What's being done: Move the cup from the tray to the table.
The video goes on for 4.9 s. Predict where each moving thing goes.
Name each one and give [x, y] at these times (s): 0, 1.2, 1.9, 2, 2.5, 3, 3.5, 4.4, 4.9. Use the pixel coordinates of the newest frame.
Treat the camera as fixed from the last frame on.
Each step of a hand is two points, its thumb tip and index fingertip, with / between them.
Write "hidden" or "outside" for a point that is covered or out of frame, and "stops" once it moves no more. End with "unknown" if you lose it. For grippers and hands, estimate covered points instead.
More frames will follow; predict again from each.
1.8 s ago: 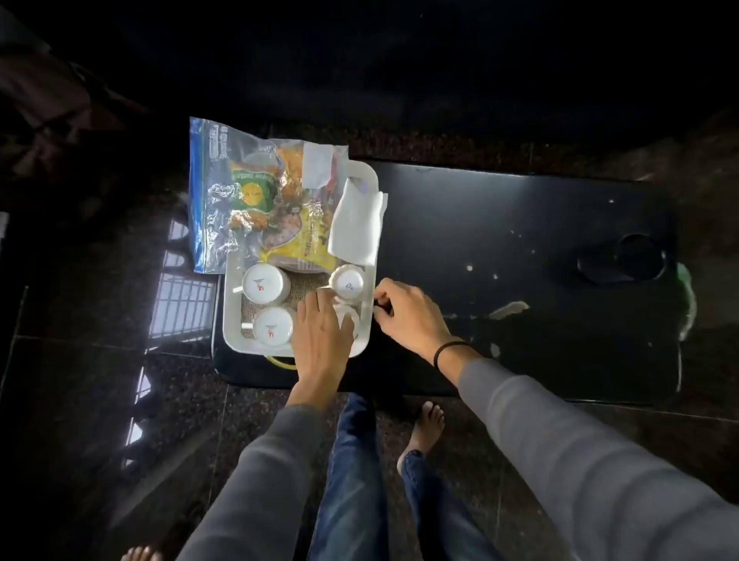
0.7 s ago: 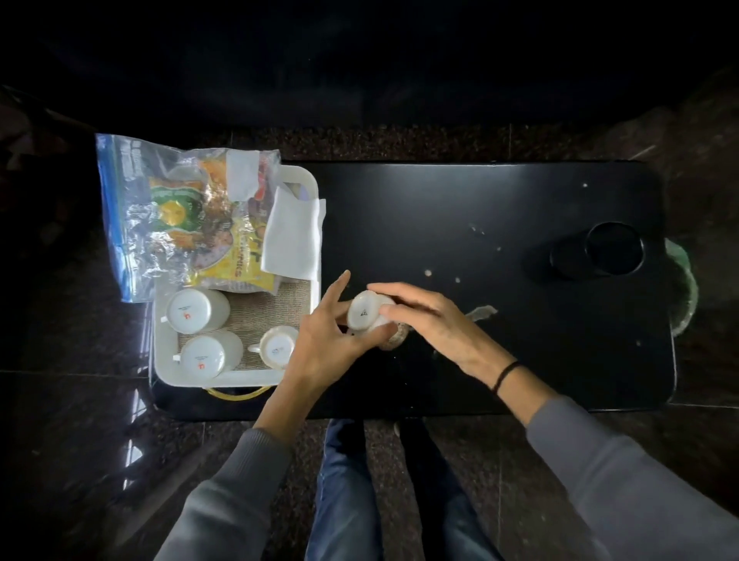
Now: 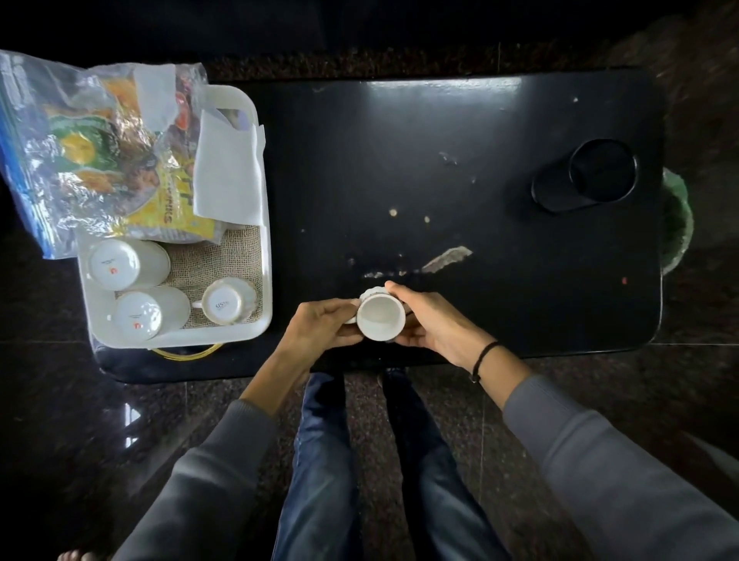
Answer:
small patterned white cup: [229, 301] [229, 301] [234, 286] [233, 274] [369, 248] [464, 316] [446, 323] [427, 324] [427, 324]
left hand: [357, 308]/[363, 309] [284, 281]/[276, 258] [256, 301]/[231, 258] [264, 286]/[236, 246] [391, 262]/[370, 223] [410, 326]/[405, 283] [399, 326]/[390, 287] [215, 306]/[209, 285] [175, 324]/[120, 307]
right hand: [385, 283]/[377, 304] [342, 261]/[354, 277] [255, 276]/[258, 277] [257, 257]/[266, 261] [382, 226]/[373, 233] [436, 336]/[468, 297] [426, 349]/[458, 305] [254, 299]/[257, 272] [168, 324]/[178, 307]

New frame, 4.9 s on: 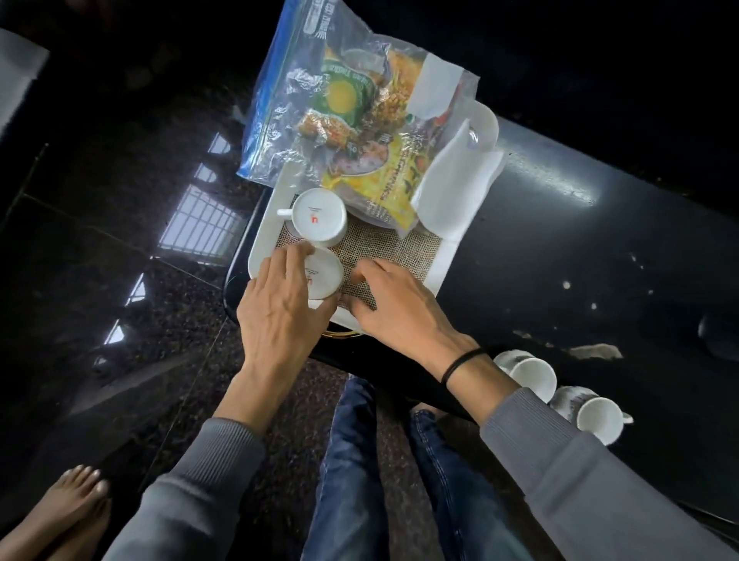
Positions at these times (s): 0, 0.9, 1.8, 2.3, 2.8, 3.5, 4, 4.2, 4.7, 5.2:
plain white mug: [320, 273] [518, 294] [552, 326] [559, 319] [568, 323] stops
plain white mug: [319, 216] [319, 216] [319, 216] [319, 216] [319, 216] [338, 227] [450, 232] [556, 244] outside [649, 364]
left hand: [339, 296]/[305, 257] [532, 279]/[494, 269] [529, 301]/[534, 305] [537, 291]/[536, 299] [480, 254]/[481, 243] [352, 246]/[339, 198] [485, 243]/[452, 195] [577, 242]/[531, 200] [699, 277]/[684, 285] [588, 301]/[603, 311]
right hand: [343, 294]/[353, 281] [507, 312]/[520, 281] [576, 290]/[550, 328] [586, 283]/[577, 321] [500, 239]/[506, 252] [355, 233]/[356, 221] [482, 233]/[481, 222] [591, 230]/[574, 211] outside [614, 377]/[651, 331]

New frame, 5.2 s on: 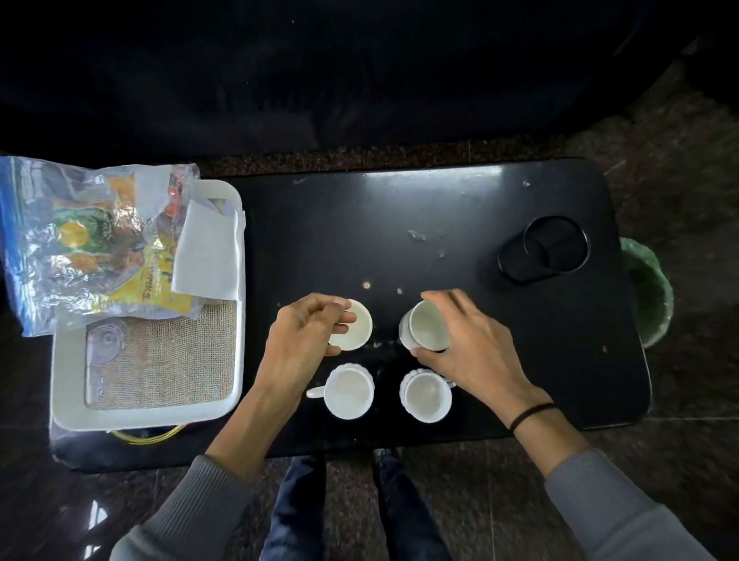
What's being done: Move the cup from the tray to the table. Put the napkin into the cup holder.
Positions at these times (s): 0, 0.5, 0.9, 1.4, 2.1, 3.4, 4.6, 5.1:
white paper napkin: [208, 252] [208, 252] [208, 252] [208, 252] [208, 252] [288, 277] [583, 258] [544, 241]
left hand: [334, 303]/[351, 305] [331, 304]/[346, 304] [315, 289]/[328, 290] [251, 274]/[263, 276] [198, 260]/[171, 256] [240, 261]/[250, 261] [491, 247]/[502, 239] [487, 249]/[496, 242]
right hand: [414, 351]/[425, 295] [414, 358]/[421, 299] [383, 308]/[399, 276] [270, 273]/[277, 257] [202, 270]/[214, 256] [280, 261]/[285, 251] [661, 243]/[630, 233] [598, 238]/[594, 234]

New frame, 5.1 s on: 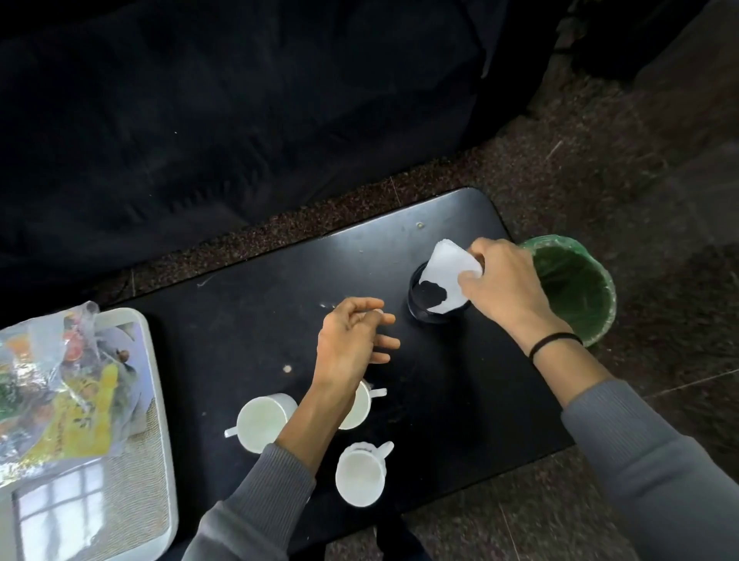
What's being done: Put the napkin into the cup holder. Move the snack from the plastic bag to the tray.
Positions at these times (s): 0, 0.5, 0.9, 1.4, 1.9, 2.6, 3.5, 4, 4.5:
clear zip bag with blue seal: [60, 391] [60, 391] [60, 391] [60, 391] [60, 391] [49, 391] outside outside outside
green snack packet: [9, 399] [9, 399] [9, 399] [9, 399] [9, 399] outside outside hidden hidden
red and orange snack packet: [23, 349] [23, 349] [23, 349] [23, 349] [23, 349] [27, 357] outside outside outside
left hand: [372, 314]/[381, 304] [376, 313]/[385, 303] [328, 333]/[339, 324] [174, 400]/[178, 395] outside outside outside outside outside
right hand: [475, 275]/[473, 270] [458, 274]/[474, 258] [383, 310]/[395, 302] [185, 396]/[194, 390] [13, 438]/[20, 436] outside outside outside outside

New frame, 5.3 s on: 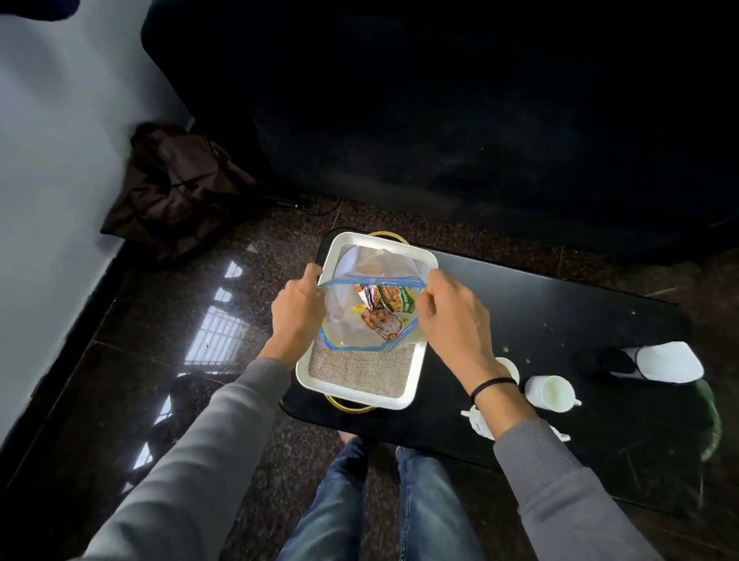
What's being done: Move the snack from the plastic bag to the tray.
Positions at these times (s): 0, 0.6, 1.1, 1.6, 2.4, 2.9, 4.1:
clear zip bag with blue seal: [372, 307] [381, 305] [383, 318] [399, 316] [402, 324] [404, 328] [355, 337]
green snack packet: [400, 300] hidden hidden hidden hidden [379, 312] [461, 287]
red and orange snack packet: [381, 296] [377, 294] [369, 298] hidden hidden [374, 364] [322, 372]
left hand: [317, 288]/[314, 270] [335, 257]/[335, 261] [349, 270]/[349, 268] [320, 279]/[325, 299] unknown
right hand: [426, 290]/[430, 289] [422, 299]/[430, 282] [371, 283]/[379, 317] [381, 295]/[367, 298] unknown

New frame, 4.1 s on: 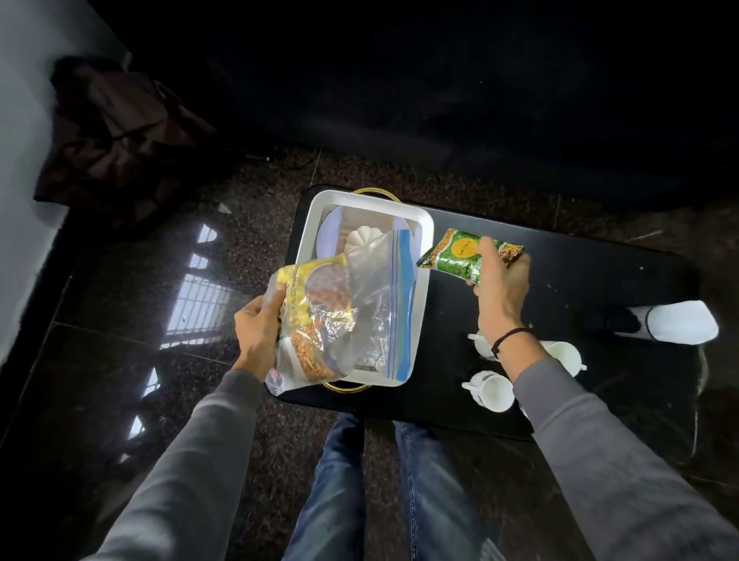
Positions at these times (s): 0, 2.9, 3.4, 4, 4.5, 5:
clear zip bag with blue seal: [344, 312] [393, 313] [392, 317] [385, 320] [328, 346] [328, 346]
green snack packet: [466, 254] [390, 234] stops
red and orange snack packet: [309, 353] hidden [400, 311] [423, 292] [468, 295] [381, 268]
left hand: [287, 288]/[283, 310] [337, 275]/[339, 288] [358, 280]/[354, 292] [333, 285]/[334, 297] [281, 312]/[289, 311] [283, 314]/[292, 313]

